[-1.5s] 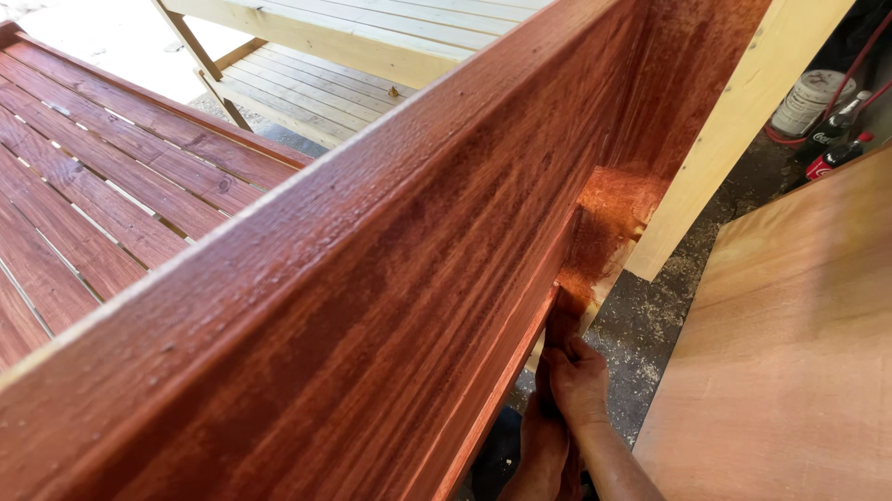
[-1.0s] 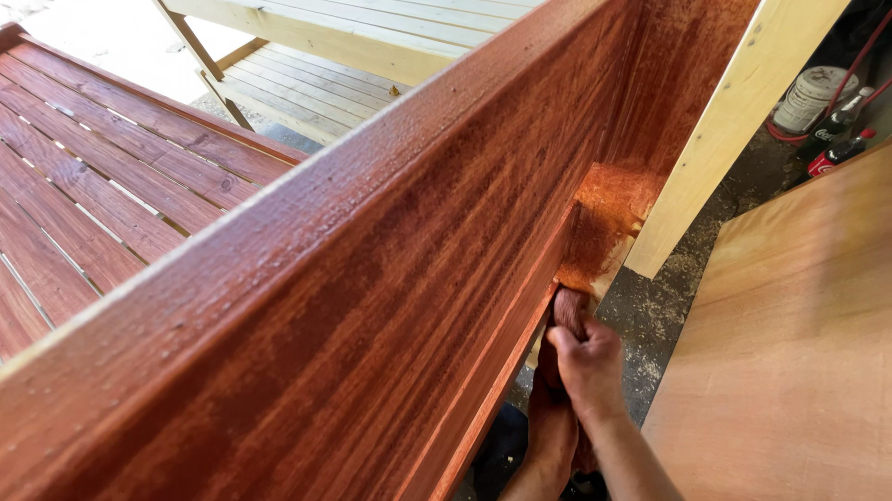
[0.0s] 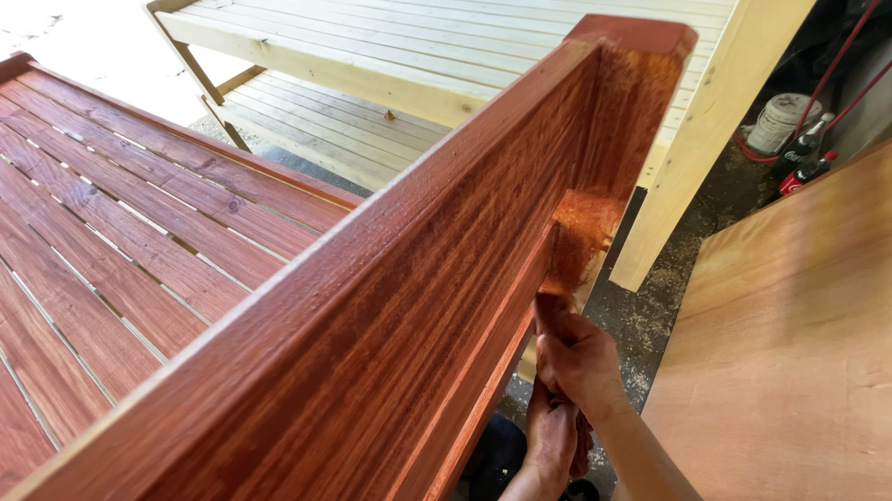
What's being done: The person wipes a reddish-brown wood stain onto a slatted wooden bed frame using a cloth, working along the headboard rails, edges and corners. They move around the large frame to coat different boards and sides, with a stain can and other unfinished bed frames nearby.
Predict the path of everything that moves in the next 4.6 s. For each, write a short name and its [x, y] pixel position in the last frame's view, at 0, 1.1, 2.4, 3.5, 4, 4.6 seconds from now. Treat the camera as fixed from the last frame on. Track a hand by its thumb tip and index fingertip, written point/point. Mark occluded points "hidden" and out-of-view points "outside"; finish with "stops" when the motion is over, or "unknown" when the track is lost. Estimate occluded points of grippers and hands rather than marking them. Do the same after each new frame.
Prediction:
reddish-brown stain-soaked cloth: [557, 383] [585, 387] [549, 423] outside outside outside
left hand: [575, 398]/[569, 375] [611, 372]/[609, 365] [559, 402]/[570, 402] outside/[522, 497] outside outside
right hand: [547, 339]/[548, 328] [551, 335]/[557, 330] [528, 369]/[533, 352] [475, 459]/[487, 436] outside outside

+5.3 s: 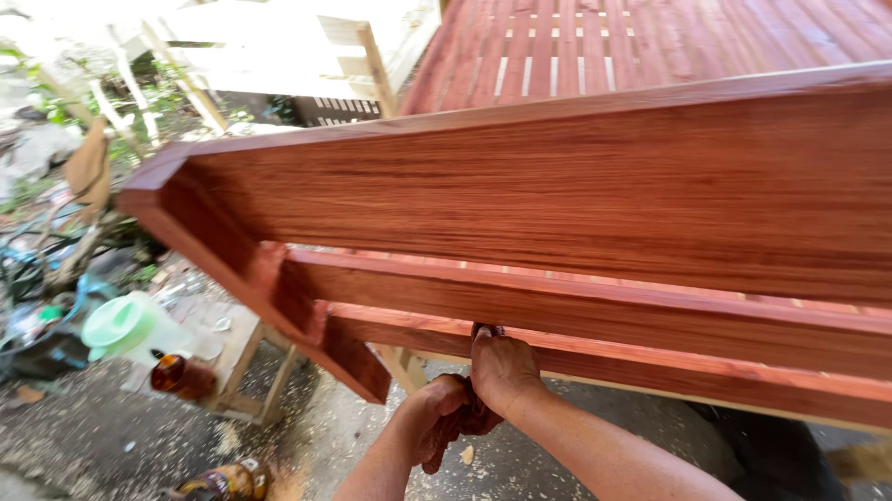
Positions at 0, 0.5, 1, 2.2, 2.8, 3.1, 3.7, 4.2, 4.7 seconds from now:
reddish-brown stain-soaked cloth: [471, 415] [389, 412] [380, 402] [388, 400] [527, 425] [632, 443] [758, 459] [451, 413] [353, 392]
left hand: [476, 395]/[484, 402] [396, 401]/[406, 396] [388, 381]/[395, 373] [404, 367]/[410, 362] [549, 410]/[545, 417] [642, 437]/[633, 446] [746, 459]/[733, 476] [453, 404]/[451, 413] [356, 383]/[358, 389]
right hand: [483, 362]/[490, 345] [371, 333]/[374, 324] [350, 333]/[348, 329] [354, 322]/[355, 312] [544, 369]/[543, 348] [657, 399]/[672, 378] [788, 406]/[814, 399] [460, 366]/[462, 341] [334, 338]/[341, 320]

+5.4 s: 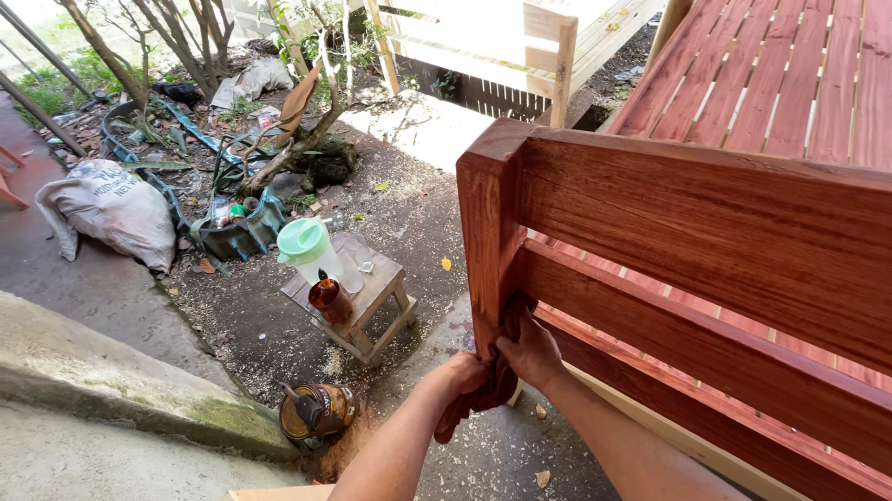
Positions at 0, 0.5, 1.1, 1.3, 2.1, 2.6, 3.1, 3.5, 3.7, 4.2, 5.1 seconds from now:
reddish-brown stain-soaked cloth: [492, 383] [488, 384] [496, 375] [494, 380] [496, 366] [523, 366] [549, 401] [533, 370] [551, 341] [606, 381] outside
left hand: [493, 369]/[492, 376] [495, 377]/[493, 380] [496, 368]/[489, 379] [496, 375]/[488, 385] [498, 379]/[509, 368] [541, 411]/[546, 381] [541, 362]/[565, 364] [497, 322]/[517, 314] [512, 293]/[531, 286] [534, 322]/[549, 311] [740, 438]/[763, 431]
right hand: [491, 333]/[507, 309] [493, 340]/[507, 316] [500, 332]/[505, 309] [498, 354]/[500, 332] [498, 336]/[503, 315] [518, 369]/[512, 348] [527, 422]/[519, 404] [532, 396]/[527, 377] [552, 375]/[548, 349] [644, 430]/[634, 394] outside

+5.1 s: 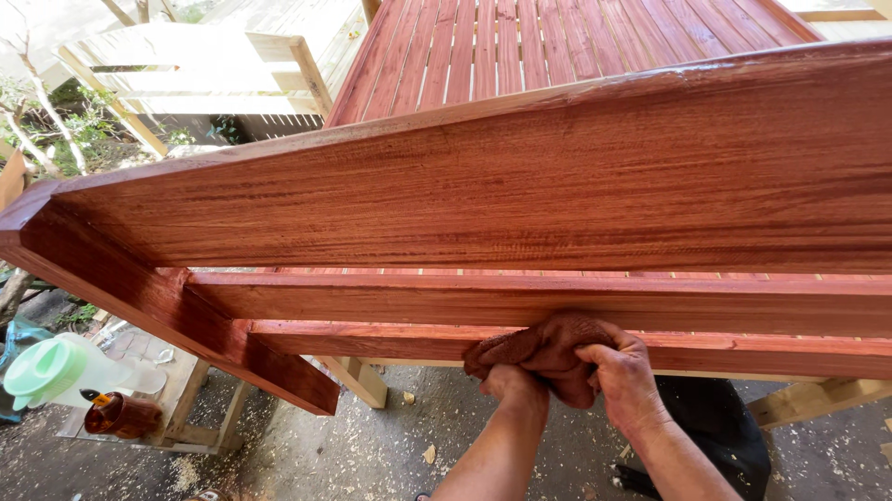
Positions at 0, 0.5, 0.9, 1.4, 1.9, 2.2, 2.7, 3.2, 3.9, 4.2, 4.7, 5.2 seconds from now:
reddish-brown stain-soaked cloth: [546, 351] [430, 354] [573, 360] [786, 389] outside outside outside outside outside outside outside outside
left hand: [486, 340]/[502, 326] [349, 348]/[361, 329] [474, 347]/[489, 333] [674, 370]/[696, 363] [846, 397]/[886, 403] outside outside outside outside outside outside outside
right hand: [581, 348]/[574, 326] [463, 367]/[455, 343] [629, 362]/[620, 336] [878, 389]/[854, 366] outside outside outside outside outside outside outside outside

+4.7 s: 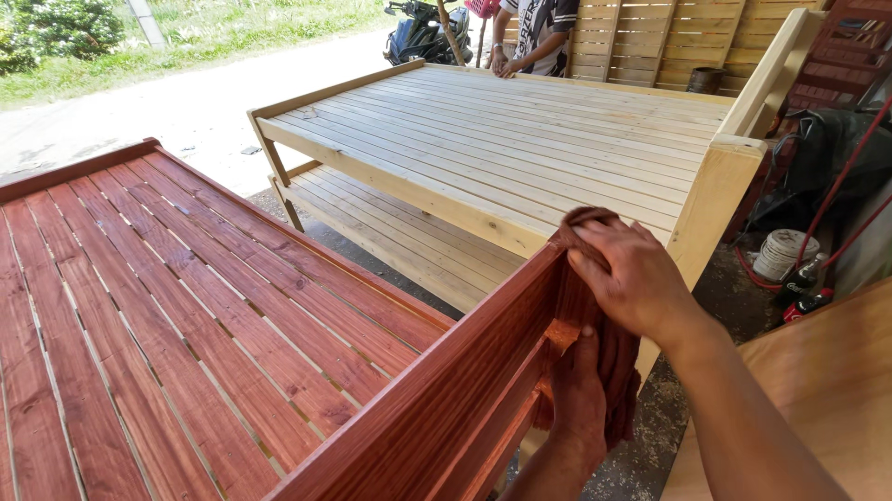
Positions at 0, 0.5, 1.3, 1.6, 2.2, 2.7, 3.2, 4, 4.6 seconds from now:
reddish-brown stain-soaked cloth: [610, 327] [623, 339] [617, 325] [602, 333] [592, 364] [571, 411] [599, 352] [567, 418] [587, 376]
left hand: [586, 327]/[619, 335] [593, 333]/[627, 346] [583, 324]/[617, 315] [595, 358]/[638, 357] [547, 395]/[571, 387] [530, 416]/[555, 408] [550, 371]/[584, 358] [532, 434]/[562, 428] [545, 422]/[575, 418]
right hand: [572, 254]/[578, 226] [634, 260]/[616, 245] [551, 226]/[553, 222] [595, 281]/[590, 246] [576, 315]/[635, 275] [567, 384]/[613, 328] [586, 326]/[642, 246] [564, 389]/[609, 329] [563, 362]/[612, 312]

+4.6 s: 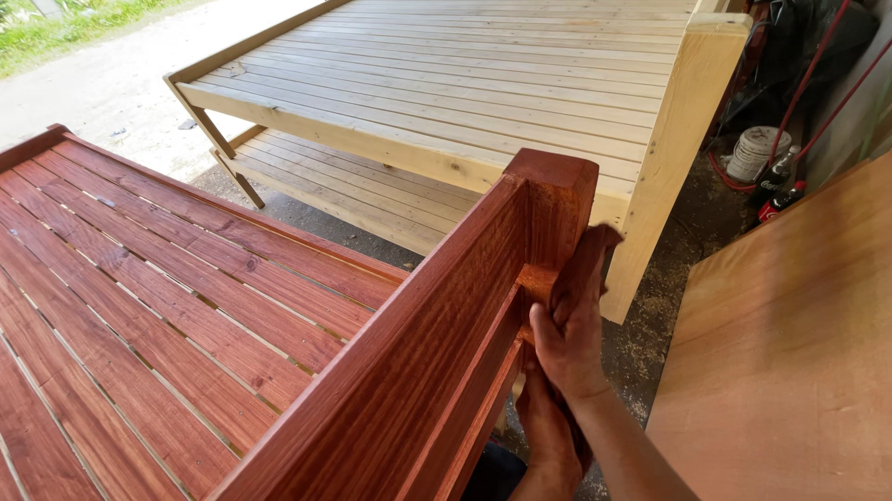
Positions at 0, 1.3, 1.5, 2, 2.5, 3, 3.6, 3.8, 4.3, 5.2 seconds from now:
reddish-brown stain-soaked cloth: [569, 313] [547, 293] [545, 338] [538, 425] [537, 400] [543, 427] [534, 420] [538, 432] [543, 428] [517, 452]
left hand: [531, 366]/[562, 356] [504, 382]/[527, 371] [507, 416]/[525, 406] [502, 452]/[515, 451] [500, 452]/[515, 449] [500, 458]/[515, 456] [512, 454]/[529, 451] [515, 454]/[526, 452] [508, 448]/[526, 448] [486, 461]/[502, 460]
right hand: [541, 304]/[588, 240] [533, 319]/[583, 254] [530, 356]/[581, 298] [526, 415]/[559, 374] [539, 390]/[564, 350] [571, 394]/[584, 372] [555, 382]/[556, 383] [560, 370]/[558, 372] [575, 365]/[572, 360] [551, 412]/[550, 400]

